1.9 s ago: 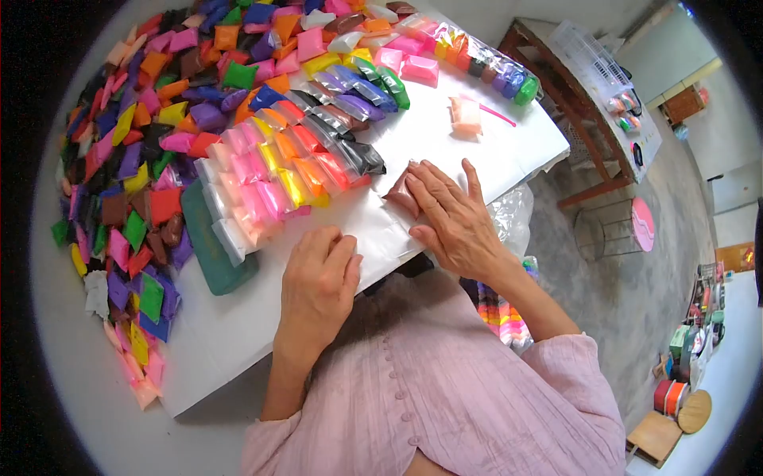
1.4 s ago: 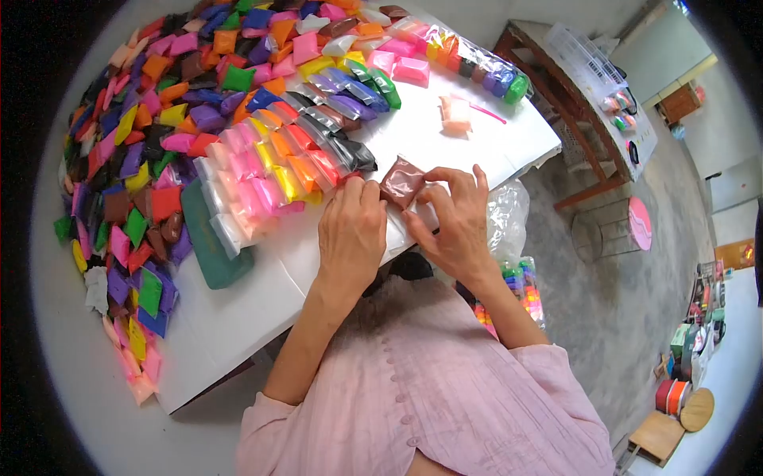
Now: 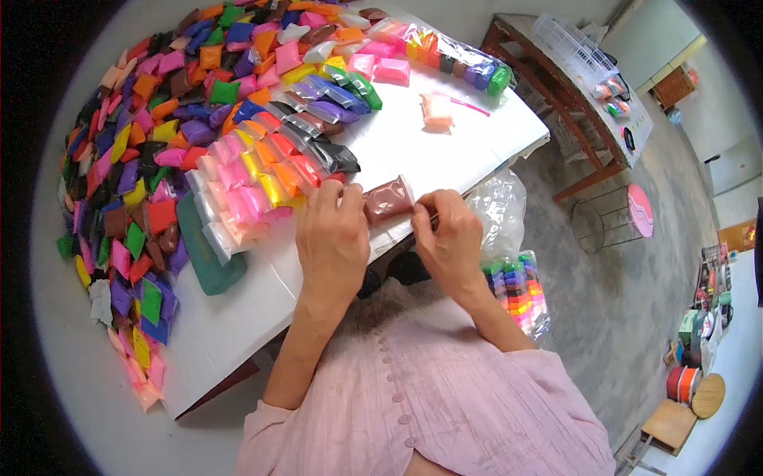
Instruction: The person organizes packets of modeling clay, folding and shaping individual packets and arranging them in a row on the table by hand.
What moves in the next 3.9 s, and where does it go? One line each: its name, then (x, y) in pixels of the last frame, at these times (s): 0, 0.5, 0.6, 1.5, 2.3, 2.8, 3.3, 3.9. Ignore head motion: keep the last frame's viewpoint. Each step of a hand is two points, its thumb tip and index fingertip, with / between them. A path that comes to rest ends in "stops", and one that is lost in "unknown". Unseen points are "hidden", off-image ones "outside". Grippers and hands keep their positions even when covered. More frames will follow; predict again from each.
brown clay packet: (387, 200) (406, 213) (406, 216) (407, 215) (396, 206) (396, 206) (409, 219) (411, 220)
pink plastic sculpting knife: (470, 106) (470, 106) (462, 102) hidden hidden hidden (448, 214) (447, 215)
left hand: (357, 210)/(357, 198) (421, 220)/(412, 203) (420, 220)/(412, 205) (417, 226)/(416, 211) (370, 325)/(368, 314) (413, 269)/(415, 250) (425, 235)/(423, 216) (420, 229)/(422, 214)
right hand: (418, 208)/(422, 207) (472, 144)/(474, 142) (471, 106)/(471, 100) (430, 226)/(424, 221) (386, 323)/(379, 315) (450, 257)/(446, 257) (436, 217)/(427, 226) (435, 220)/(427, 224)

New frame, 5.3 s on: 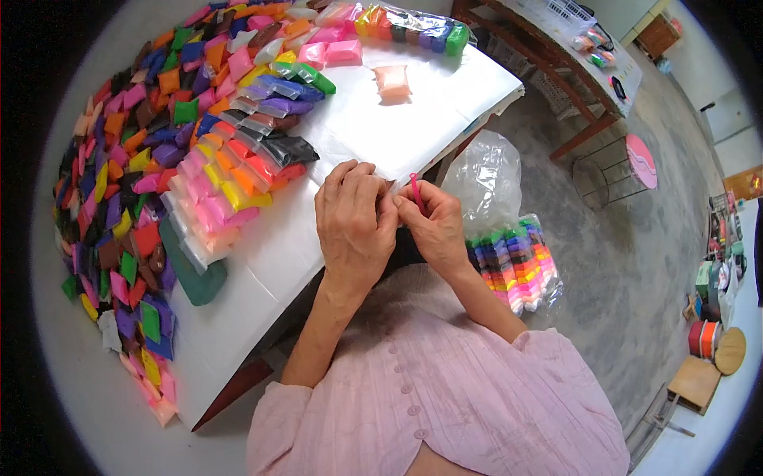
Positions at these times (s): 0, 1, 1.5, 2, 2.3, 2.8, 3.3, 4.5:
brown clay packet: (384, 198) (383, 187) (385, 188) (386, 189) (375, 191) (369, 189) (358, 196) (341, 130)
pink plastic sculpting knife: (416, 193) (429, 188) (437, 185) (431, 206) (459, 170) (419, 63) (420, 79) (420, 79)
left hand: (382, 196)/(380, 186) (385, 182)/(378, 178) (383, 185)/(377, 178) (383, 185)/(378, 179) (384, 195)/(373, 168) (377, 210)/(367, 168) (349, 195)/(353, 171) (324, 214)/(316, 190)
right hand: (395, 196)/(394, 205) (425, 186)/(417, 177) (422, 192)/(418, 186) (412, 197)/(409, 188) (449, 169)/(439, 170) (419, 73)/(422, 67) (394, 172)/(389, 156) (345, 125)/(338, 127)

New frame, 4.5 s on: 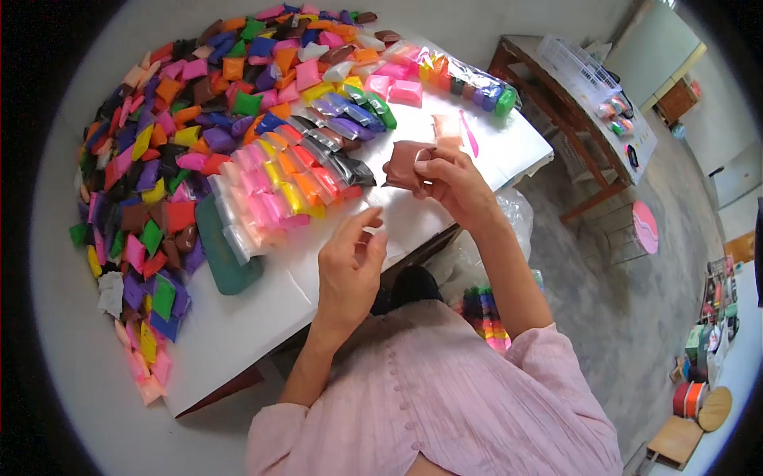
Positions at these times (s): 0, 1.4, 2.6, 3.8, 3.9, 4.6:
brown clay packet: (408, 165) (411, 203) (369, 163) (357, 157) stops
left hand: (384, 236)/(378, 213) (405, 242)/(404, 233) (386, 239)/(384, 230) (361, 257)/(359, 248) stops
right hand: (416, 162)/(407, 162) (438, 221)/(435, 220) (381, 177)/(373, 154) (391, 131)/(386, 112) (372, 94)/(366, 77) (277, 56)/(279, 52)

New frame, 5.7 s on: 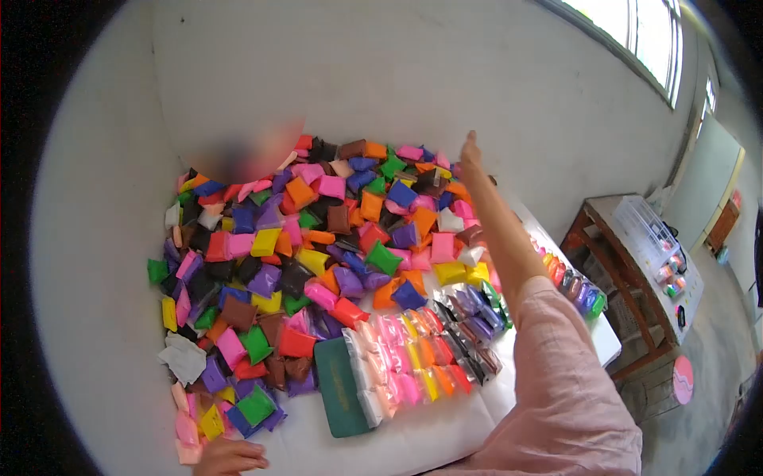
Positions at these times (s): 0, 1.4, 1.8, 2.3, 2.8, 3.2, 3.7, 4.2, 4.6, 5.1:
brown clay packet: (489, 359) (489, 359) (489, 359) (489, 359) (489, 359) (489, 359) (489, 359) (489, 359) (489, 359) (506, 356)
purple clay packet: (348, 281) (348, 281) (348, 281) (348, 281) (348, 281) (343, 279) (410, 341) (500, 401) (504, 411) (502, 413)
left hand: outside/(250, 455) (314, 442)/(313, 438) (313, 440)/(311, 436) (311, 440)/(310, 437) (309, 440)/(309, 438) (307, 438)/(306, 437) (304, 444)/(304, 440) (372, 468)/(372, 462) (491, 434)/(500, 413) (493, 432)/(499, 412)
right hand: (471, 132)/(466, 147) (435, 236)/(427, 230) (423, 225)/(418, 230) (402, 204)/(400, 211) (391, 230)/(392, 232) (347, 289)/(338, 269) (425, 345)/(409, 321) (505, 406)/(516, 379) (525, 366)/(529, 342) (520, 366)/(508, 351)

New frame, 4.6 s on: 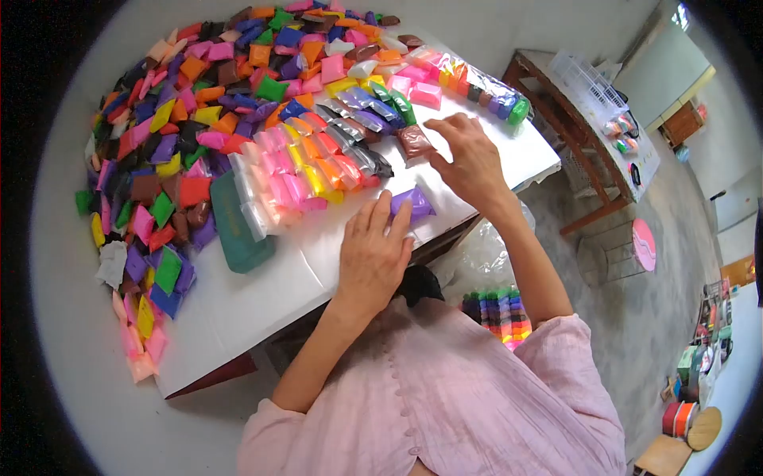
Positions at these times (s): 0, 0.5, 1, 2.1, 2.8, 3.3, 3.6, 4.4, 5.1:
brown clay packet: (414, 142) (408, 148) (418, 157) (387, 156) stops
purple clay packet: (412, 206) (412, 210) (412, 211) (391, 212) (416, 214) (417, 215) (429, 203) (391, 141) (395, 143)
left hand: (405, 238)/(406, 205) (407, 236)/(404, 204) (407, 236)/(402, 205) (398, 246)/(392, 194) (395, 229)/(391, 223) (398, 240)/(396, 239) (401, 237)/(406, 219) (399, 226)/(391, 224) (398, 232)/(393, 222)
right hand: (430, 154)/(428, 125) (429, 161)/(409, 143) (423, 162)/(410, 147) (399, 250)/(399, 206) (424, 239)/(441, 219) (426, 245)/(434, 242) (429, 220)/(431, 221) (412, 165)/(408, 140) (360, 89)/(356, 75)

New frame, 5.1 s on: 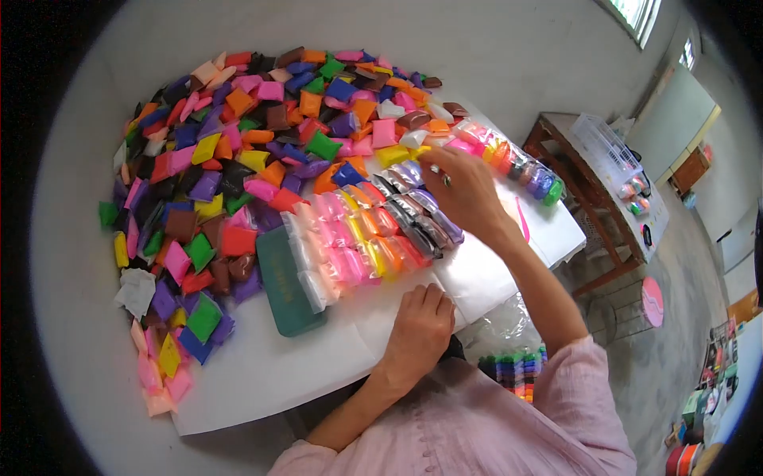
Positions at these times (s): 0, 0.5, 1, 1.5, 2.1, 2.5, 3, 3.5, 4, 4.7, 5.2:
blue clay packet: (347, 175) (341, 177) (463, 237) (475, 287) (478, 291) (477, 285) (482, 295) (495, 293) (482, 215) (460, 218) (458, 216)
left hand: (449, 313)/(446, 303) (450, 313)/(445, 303) (441, 309)/(438, 307) (438, 306)/(435, 308) (452, 311)/(450, 297) (459, 304)/(457, 304) (460, 311)/(463, 304) (472, 311)/(473, 293) (474, 305)/(479, 289) (477, 311)/(479, 302) (475, 324)/(474, 315)
right hand: (427, 172)/(423, 156) (348, 187)/(340, 169) (471, 249)/(475, 233) (471, 312)/(477, 274) (494, 312)/(501, 284) (484, 306)/(493, 304) (491, 306)/(492, 306) (497, 298)/(492, 285) (481, 235)/(477, 205) (466, 239)/(464, 205) (476, 239)/(480, 207)

